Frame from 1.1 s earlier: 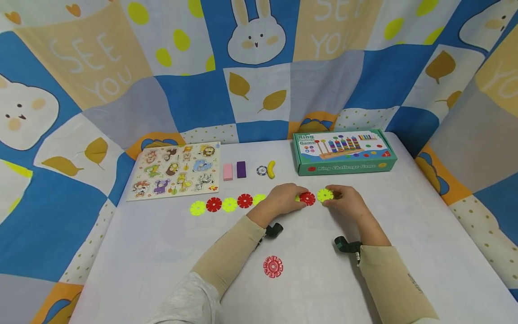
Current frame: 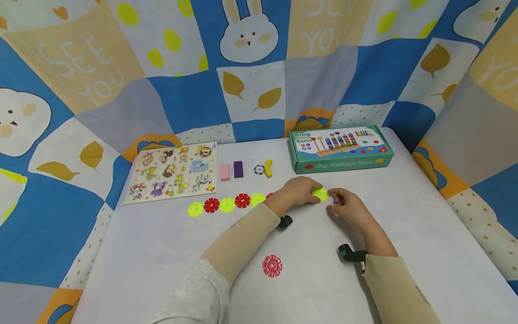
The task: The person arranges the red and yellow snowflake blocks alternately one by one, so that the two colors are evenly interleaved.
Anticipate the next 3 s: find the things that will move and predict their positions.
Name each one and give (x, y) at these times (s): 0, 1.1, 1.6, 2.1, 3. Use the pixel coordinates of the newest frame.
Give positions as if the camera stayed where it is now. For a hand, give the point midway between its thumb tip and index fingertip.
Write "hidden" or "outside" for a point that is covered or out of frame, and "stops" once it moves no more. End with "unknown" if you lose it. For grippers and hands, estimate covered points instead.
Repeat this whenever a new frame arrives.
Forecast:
red snowflake block: (272, 265) (272, 270) (295, 240) (342, 191) (336, 193)
right hand: (330, 201) (273, 276) (301, 246) (344, 191) (343, 195)

